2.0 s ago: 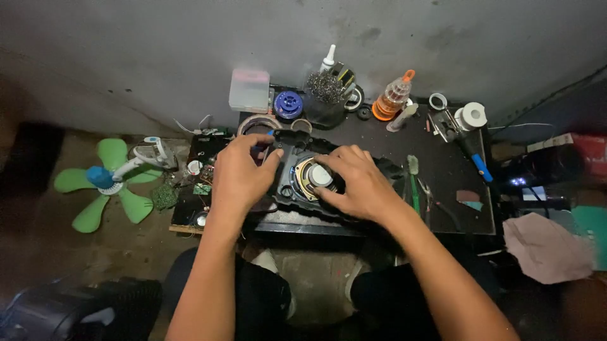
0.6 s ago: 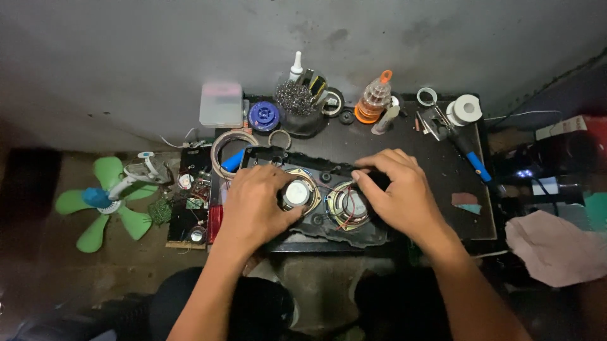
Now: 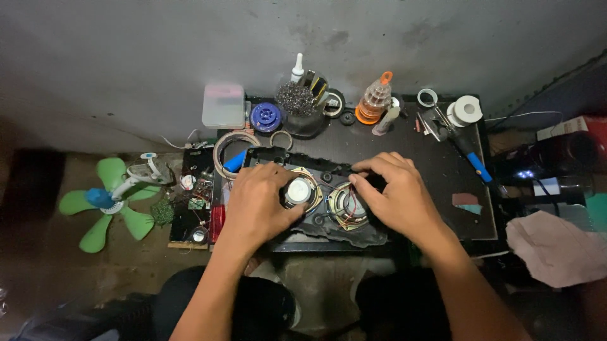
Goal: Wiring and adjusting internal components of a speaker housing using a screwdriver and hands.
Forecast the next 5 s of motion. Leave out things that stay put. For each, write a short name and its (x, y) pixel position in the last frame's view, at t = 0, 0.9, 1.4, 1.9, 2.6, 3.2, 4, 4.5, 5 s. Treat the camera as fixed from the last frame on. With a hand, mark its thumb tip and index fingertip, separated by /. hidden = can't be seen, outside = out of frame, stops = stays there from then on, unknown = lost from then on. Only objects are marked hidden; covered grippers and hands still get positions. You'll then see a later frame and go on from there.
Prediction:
left hand: (302, 209)/(295, 178) (301, 207)/(294, 177) (301, 208)/(294, 177) (301, 208)/(295, 177) (301, 208)/(295, 177) (291, 198)/(293, 169) (298, 209)/(299, 178) stops

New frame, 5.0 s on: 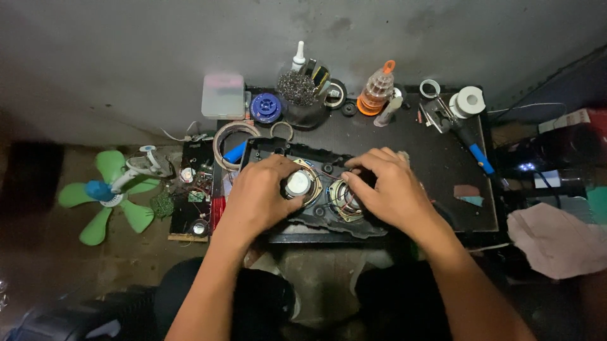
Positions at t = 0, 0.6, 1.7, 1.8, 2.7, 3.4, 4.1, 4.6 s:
left hand: (300, 201)/(298, 169) (296, 203)/(299, 157) (300, 200)/(294, 170) (300, 200)/(293, 169) (300, 198)/(294, 168) (300, 197)/(294, 168) (226, 155)/(221, 141) (247, 166)/(238, 153)
right hand: (349, 174)/(346, 167) (350, 173)/(348, 166) (343, 171)/(341, 164) (343, 172)/(341, 165) (344, 171)/(342, 165) (343, 175)/(342, 167) (352, 160)/(353, 155) (304, 188)/(299, 167)

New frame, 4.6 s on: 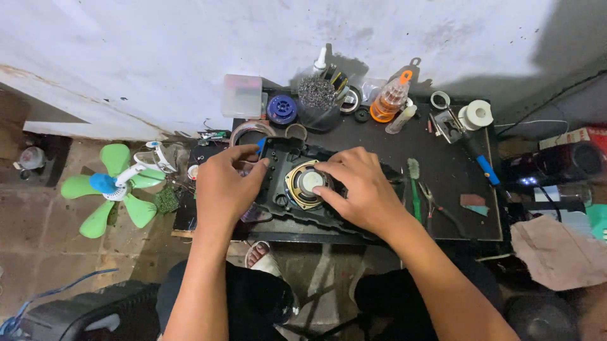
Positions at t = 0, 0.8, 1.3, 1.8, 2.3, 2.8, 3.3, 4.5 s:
small round black screw holder: (410, 102) (410, 102) (410, 102) (410, 102) (410, 102) (413, 98) (409, 105) (412, 146)
left hand: (266, 164)/(257, 151) (315, 187)/(264, 120) (276, 153)/(237, 117) (315, 187)/(277, 121) (280, 139)/(254, 110) (255, 124)/(238, 104) (252, 125)/(233, 104) (251, 126)/(233, 105)
right hand: (320, 188)/(316, 168) (392, 156)/(394, 147) (397, 162)/(399, 153) (421, 154)/(417, 147) (453, 139)/(454, 137) (416, 123)/(409, 91) (412, 119)/(409, 94) (396, 158)/(411, 132)

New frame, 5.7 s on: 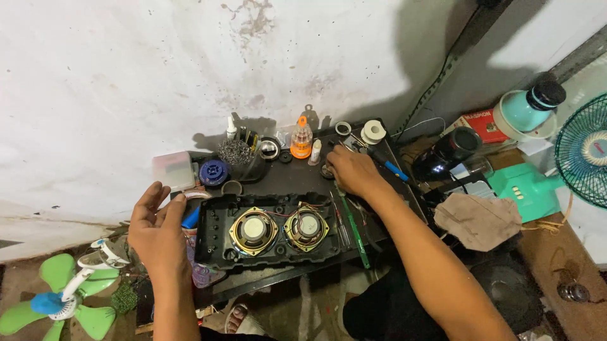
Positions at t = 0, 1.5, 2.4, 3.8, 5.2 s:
red-handled screwdriver: (340, 223) (340, 223) (340, 223) (334, 206) (291, 213)
left hand: (181, 199)/(157, 188) (197, 197)/(172, 185) (290, 191)/(290, 190) (239, 202)/(238, 192) (262, 206)/(267, 202)
right hand: (332, 169)/(332, 167) (336, 156)/(333, 154) (316, 193)/(312, 193) (339, 178)/(338, 182) (295, 215)/(291, 210)

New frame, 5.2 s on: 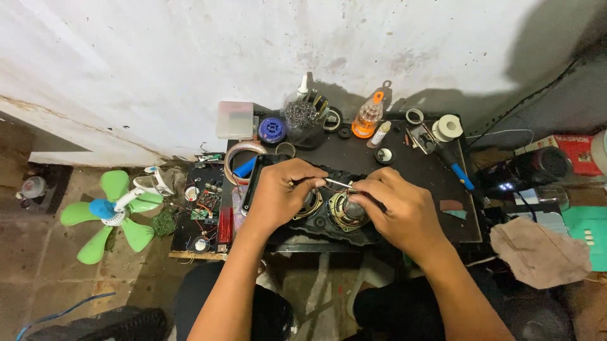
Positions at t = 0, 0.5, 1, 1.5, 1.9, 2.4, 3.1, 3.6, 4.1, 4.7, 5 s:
round speaker driver with brass frame: (307, 202) (307, 202) (307, 202) (307, 202) (307, 202) (309, 186) (301, 190) (302, 192) (304, 194) (305, 197) (307, 200)
red-handled screwdriver: (353, 189) (349, 191) (353, 186) (357, 182) (359, 178) (374, 179) (318, 196) (317, 194) (322, 192) (353, 173) (364, 173)
left hand: (322, 174)/(329, 172) (322, 185)/(327, 180) (319, 189)/(324, 185) (319, 187)/(321, 181) (303, 173)/(306, 167) (306, 199)/(312, 177) (298, 202)/(303, 172) (300, 202)/(303, 173) (299, 202)/(304, 172) (305, 193)/(312, 168) (327, 180)/(334, 166)
right hand: (355, 193)/(352, 187) (356, 204)/(329, 184) (354, 204)/(324, 188) (356, 198)/(327, 183) (365, 185)/(353, 172) (367, 184)/(364, 176) (320, 194)/(329, 203) (317, 196)/(326, 203) (318, 192)/(327, 202) (329, 182)/(326, 178) (335, 179)/(328, 173)

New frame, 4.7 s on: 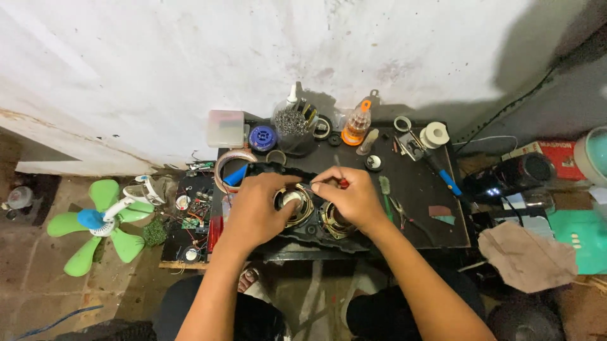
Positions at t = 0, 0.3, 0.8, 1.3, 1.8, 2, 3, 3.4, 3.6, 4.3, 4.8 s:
red-handled screwdriver: (342, 180) (352, 179) (357, 180) (346, 179) (341, 189) (341, 190) (345, 206) (348, 207) (344, 207) (324, 199) (330, 199)
left hand: (295, 200)/(301, 175) (315, 187)/(322, 173) (323, 187)/(324, 178) (312, 180)/(305, 170) (315, 185)/(305, 167) (315, 186)/(305, 168) (314, 194)/(317, 173) (315, 194)/(318, 174) (313, 198)/(320, 176) (311, 206)/(314, 158) (310, 200)/(314, 162)
right hand: (318, 189)/(316, 185) (324, 186)/(317, 180) (329, 185)/(319, 184) (354, 191)/(345, 173) (351, 200)/(342, 186) (350, 201)/(341, 189) (348, 215)/(336, 206) (352, 214)/(337, 206) (350, 214)/(332, 203) (343, 215)/(315, 198) (345, 214)/(318, 197)

